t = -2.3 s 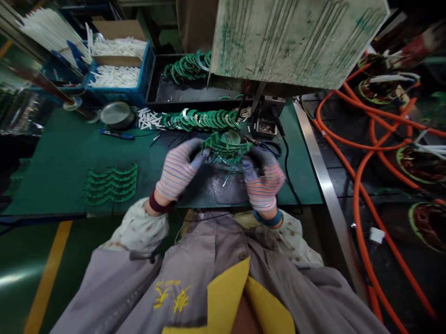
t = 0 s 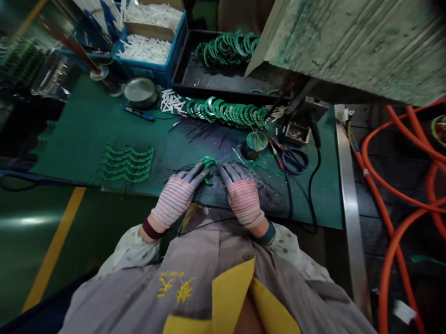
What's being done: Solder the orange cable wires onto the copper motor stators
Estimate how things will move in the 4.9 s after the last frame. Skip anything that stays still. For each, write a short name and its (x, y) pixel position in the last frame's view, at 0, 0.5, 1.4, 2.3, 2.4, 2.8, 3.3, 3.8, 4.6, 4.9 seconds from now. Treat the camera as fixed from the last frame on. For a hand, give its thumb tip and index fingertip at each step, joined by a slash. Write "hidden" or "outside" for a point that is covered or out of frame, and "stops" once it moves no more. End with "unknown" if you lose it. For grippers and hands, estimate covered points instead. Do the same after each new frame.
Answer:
green curved circuit board batch: (209, 170) (211, 176) (203, 172) (195, 178) (195, 176) (220, 171) (218, 172) (203, 110) hidden hidden
left hand: (192, 185)/(206, 171) (220, 193)/(223, 160) (201, 188)/(206, 159) (206, 189)/(213, 163) (206, 185)/(212, 160) (221, 185)/(221, 156) (224, 182)/(227, 153) (207, 123)/(209, 92) (201, 102)/(200, 82) (195, 99)/(194, 80)
right hand: (229, 185)/(217, 169) (220, 190)/(219, 184) (202, 180)/(204, 180) (266, 192)/(266, 191) (253, 190)/(254, 190) (222, 177)/(225, 178) (229, 179)/(226, 176) (242, 180)/(236, 177) (249, 128)/(248, 131) (263, 143)/(257, 143)

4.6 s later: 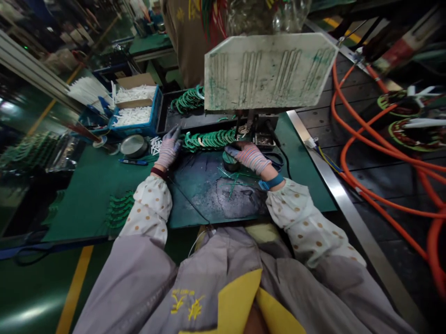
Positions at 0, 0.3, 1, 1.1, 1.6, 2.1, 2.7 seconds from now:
left hand: (183, 140)/(180, 127) (179, 139)/(175, 126) (178, 155)/(172, 143) (177, 151)/(172, 140) (157, 148)/(157, 147) (165, 149)/(163, 143) (175, 145)/(177, 142)
right hand: (226, 149)/(226, 151) (234, 157)/(232, 159) (255, 189)/(249, 182) (255, 191)/(249, 183) (256, 194)/(250, 187) (252, 194)/(247, 187) (249, 193)/(245, 188)

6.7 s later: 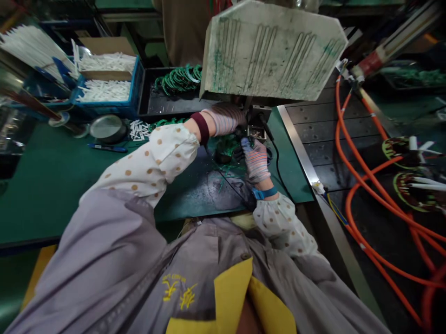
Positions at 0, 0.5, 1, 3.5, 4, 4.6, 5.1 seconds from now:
green curved circuit board panel: (236, 147) (196, 183) (202, 195) hidden hidden hidden hidden
green curved circuit board panel: (129, 176) (129, 176) (129, 176) (230, 147) (237, 145) (240, 160) (175, 117)
left hand: (234, 126)/(240, 126) (188, 198)/(198, 179) (211, 201)/(205, 173) (215, 143)/(218, 139) (227, 143)/(228, 143) (243, 181)/(242, 157) (181, 127)/(187, 116)
right hand: (244, 133)/(242, 145) (214, 194)/(198, 183) (220, 172)/(211, 162) (241, 141)/(241, 142) (248, 130)/(246, 135) (240, 168)/(242, 156) (236, 161)/(234, 151)

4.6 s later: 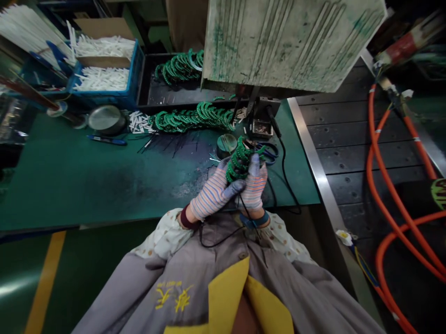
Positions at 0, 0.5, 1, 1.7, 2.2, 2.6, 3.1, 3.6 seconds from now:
green curved circuit board panel: (240, 161) (171, 109) (174, 117) hidden hidden hidden hidden hidden
bunch of thin green scrap strips: (219, 163) (219, 163) (219, 163) (228, 168) (234, 168) (244, 168) (217, 159) (80, 260)
left hand: (243, 181)/(244, 155) (179, 120)/(186, 109) (183, 130)/(193, 115) (218, 165)/(214, 161) (223, 172)/(218, 161) (229, 165)/(226, 168) (201, 170)/(200, 160) (93, 252)/(92, 239)
right hand: (242, 166)/(244, 152) (237, 158)/(236, 147) (250, 157)/(248, 154) (247, 163)/(239, 156) (256, 165)/(249, 157) (266, 170)/(258, 162) (264, 172)/(257, 164) (225, 172)/(219, 168)

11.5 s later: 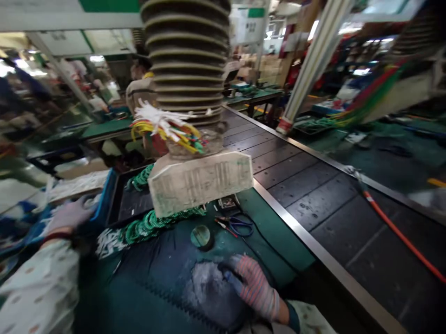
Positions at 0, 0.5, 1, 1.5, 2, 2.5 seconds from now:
handful of short white sleeves: hidden hidden (85, 196) (80, 202) (142, 248) (155, 259)
right hand: (231, 279)/(224, 265) (218, 277)/(216, 266) (219, 282)/(217, 267) (229, 282)/(224, 272) (236, 281)/(230, 273) (235, 281)/(230, 276)

